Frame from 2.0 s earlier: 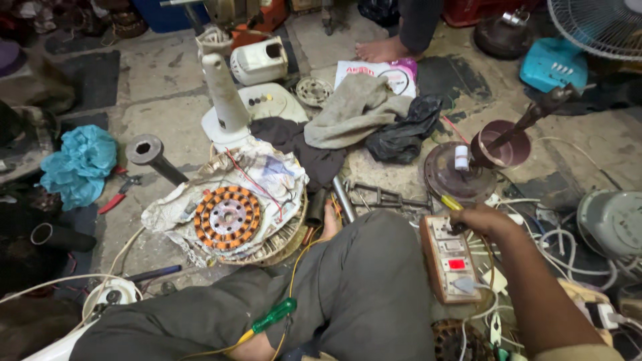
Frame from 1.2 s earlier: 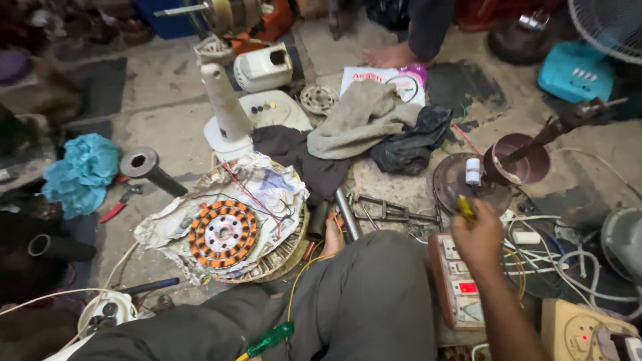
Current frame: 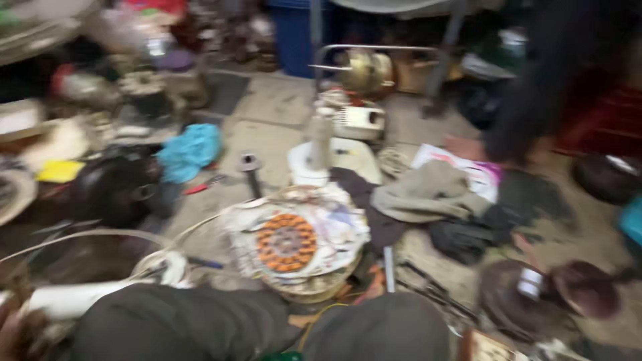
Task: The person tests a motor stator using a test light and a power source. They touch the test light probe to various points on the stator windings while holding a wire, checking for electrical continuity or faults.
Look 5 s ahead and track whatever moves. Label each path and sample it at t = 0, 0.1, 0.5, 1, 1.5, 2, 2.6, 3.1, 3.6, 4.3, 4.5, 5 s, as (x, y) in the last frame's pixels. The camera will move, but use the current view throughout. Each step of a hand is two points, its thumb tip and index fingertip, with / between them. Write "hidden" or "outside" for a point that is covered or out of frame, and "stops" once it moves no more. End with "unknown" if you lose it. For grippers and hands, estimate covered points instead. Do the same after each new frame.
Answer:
yellow-handled tester screwdriver: hidden hidden hidden hidden (446, 304) (385, 254) (375, 271) (376, 273) (378, 270) (379, 273) (376, 278) (374, 276)
yellow test lead wires: (12, 311) (3, 312) (132, 230) (77, 335) (177, 309) (176, 318) (210, 309) stops
left hand: (37, 269)/(30, 250) outside (124, 190)/(123, 191) (64, 289)/(57, 281) (168, 233)/(168, 224) (184, 228)/(195, 216) (299, 290)/(285, 228) (301, 299)/(285, 233) stops
right hand: (452, 302)/(449, 291) (458, 299)/(459, 289) (567, 334)/(579, 329) (560, 305)/(574, 297) (415, 293)/(419, 289) (357, 253)/(359, 252) (346, 265)/(351, 267) (346, 268)/(350, 270) (349, 267)/(352, 270) (348, 271)/(353, 274) (342, 276)/(349, 280) (340, 276)/(345, 277)

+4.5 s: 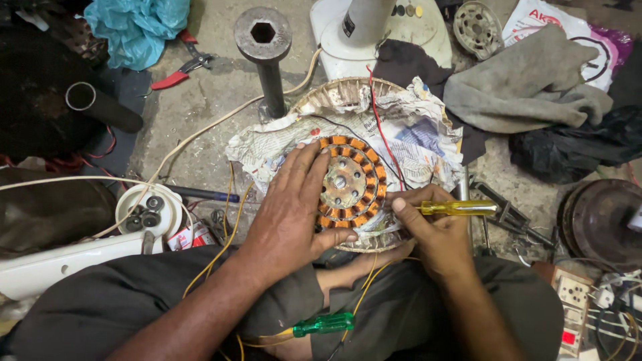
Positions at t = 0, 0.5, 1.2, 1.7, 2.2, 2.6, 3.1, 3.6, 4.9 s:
yellow-handled tester screwdriver: (447, 208) (444, 205) (442, 200) (435, 200) (434, 201) (443, 195) (442, 192) (429, 191) (493, 204)
copper-wound motor stator: (340, 183) (340, 183) (340, 183) (341, 184) (342, 183) (342, 183) (338, 180) (337, 176) (329, 211)
left hand: (349, 239)/(322, 151) (350, 239)/(322, 152) (349, 239)/(323, 151) (347, 238)/(320, 151) (345, 239)/(318, 152) (350, 235)/(319, 148) (366, 219)/(355, 173) (358, 218)/(356, 200) (249, 178)/(352, 166)
right hand: (398, 203)/(405, 206) (396, 203)/(399, 202) (395, 201)/(399, 202) (389, 203)/(393, 201) (387, 202)/(392, 202) (403, 190)/(406, 192) (417, 176)/(411, 167) (401, 177)/(402, 169) (452, 184)/(452, 172)

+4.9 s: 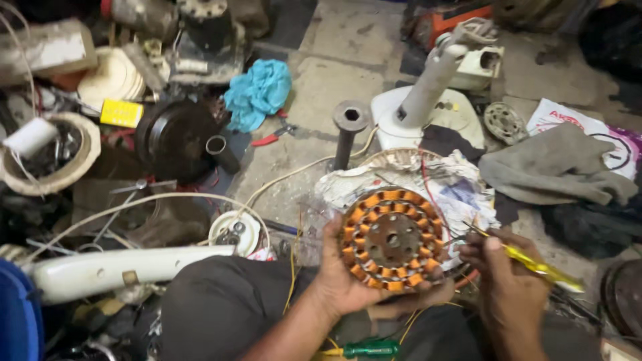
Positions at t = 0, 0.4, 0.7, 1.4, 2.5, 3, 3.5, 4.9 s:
yellow-handled tester screwdriver: (528, 261) (498, 252) (485, 270) (477, 289) (524, 268) (449, 273) (453, 278) (468, 292)
copper-wound motor stator: (392, 241) (408, 256) (413, 265) (418, 267) (422, 264) (419, 282) (418, 279) (403, 238)
left hand: (332, 213)/(407, 214) (353, 222)/(424, 231) (359, 227)/(429, 234) (369, 233)/(430, 237) (386, 233)/(440, 240) (400, 242)/(441, 258) (401, 239)/(446, 257) (396, 282)/(395, 210)
right hand: (489, 241)/(490, 232) (450, 235)/(463, 229) (433, 245)/(446, 240) (428, 259)/(439, 254) (469, 247)/(463, 243) (435, 272)/(415, 244) (441, 265)/(438, 252) (429, 279)/(431, 272)

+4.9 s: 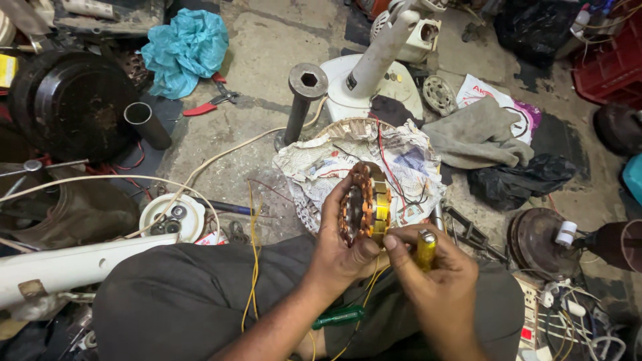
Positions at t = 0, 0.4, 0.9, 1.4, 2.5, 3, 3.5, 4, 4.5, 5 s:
yellow-handled tester screwdriver: (425, 251) (412, 228) (420, 218) (470, 216) (402, 221) (531, 211) (468, 220) (453, 221) (420, 217) (397, 214)
copper-wound motor stator: (365, 207) (362, 206) (367, 208) (366, 211) (371, 217) (380, 231) (387, 246) (383, 219) (361, 213) (345, 213)
left hand: (366, 251)/(353, 180) (373, 238)/(351, 180) (370, 231)/(356, 185) (362, 226)/(357, 190) (353, 217)/(373, 200) (322, 189)/(405, 208) (332, 194)/(409, 223) (328, 190)/(366, 206) (347, 204)/(339, 195) (331, 202)/(315, 189)
right hand: (391, 244)/(391, 237) (390, 234)/(389, 230) (395, 227)/(390, 230) (433, 224)/(428, 221) (392, 223)/(391, 211) (558, 190)/(501, 199) (431, 202)/(434, 186) (417, 204)/(430, 194) (389, 203)/(403, 192) (368, 199)/(377, 191)

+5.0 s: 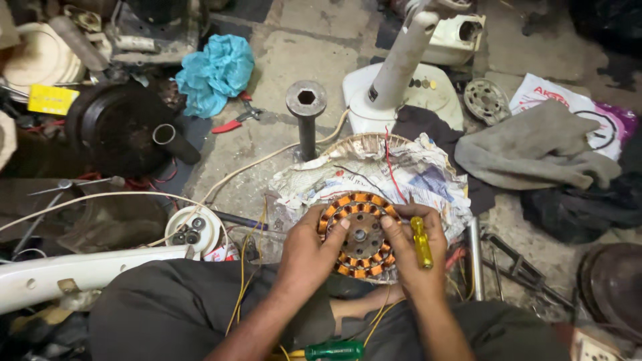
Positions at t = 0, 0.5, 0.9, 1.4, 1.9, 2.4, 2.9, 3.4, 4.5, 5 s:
yellow-handled tester screwdriver: (420, 240) (410, 234) (409, 233) (411, 234) (410, 234) (412, 237) (411, 237) (413, 238) (403, 243) (408, 242)
left hand: (343, 223)/(329, 207) (326, 216)/(313, 191) (344, 198)/(341, 191) (330, 189)/(333, 175) (325, 205)/(333, 180) (339, 199)/(338, 193) (331, 226)/(350, 193) (328, 222)/(343, 187) (348, 209)/(348, 199) (347, 210)/(346, 200)
right hand: (386, 221)/(399, 212) (379, 218)/(390, 208) (378, 218)/(389, 209) (379, 217)/(390, 209) (378, 217)/(390, 209) (380, 219)/(391, 210) (379, 219)/(391, 211) (381, 220)/(392, 212) (377, 225)/(384, 216) (378, 222)/(386, 213)

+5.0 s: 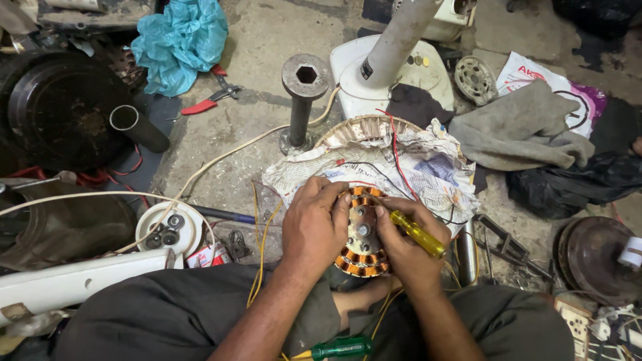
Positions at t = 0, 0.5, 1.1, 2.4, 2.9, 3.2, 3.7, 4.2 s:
yellow-handled tester screwdriver: (411, 230) (416, 221) (414, 219) (366, 168) (422, 136) (436, 180) (412, 181) (408, 178)
left hand: (345, 198)/(344, 188) (344, 199)/(344, 188) (344, 199)/(343, 188) (339, 201)/(337, 189) (339, 199)/(337, 184) (337, 198)/(332, 186) stops
right hand: (379, 210)/(387, 201) (383, 201)/(388, 200) (382, 202)/(386, 199) (355, 188)/(355, 181) (401, 153)/(396, 163) (403, 174)/(401, 174) (373, 187)/(375, 186) (373, 183)/(374, 185)

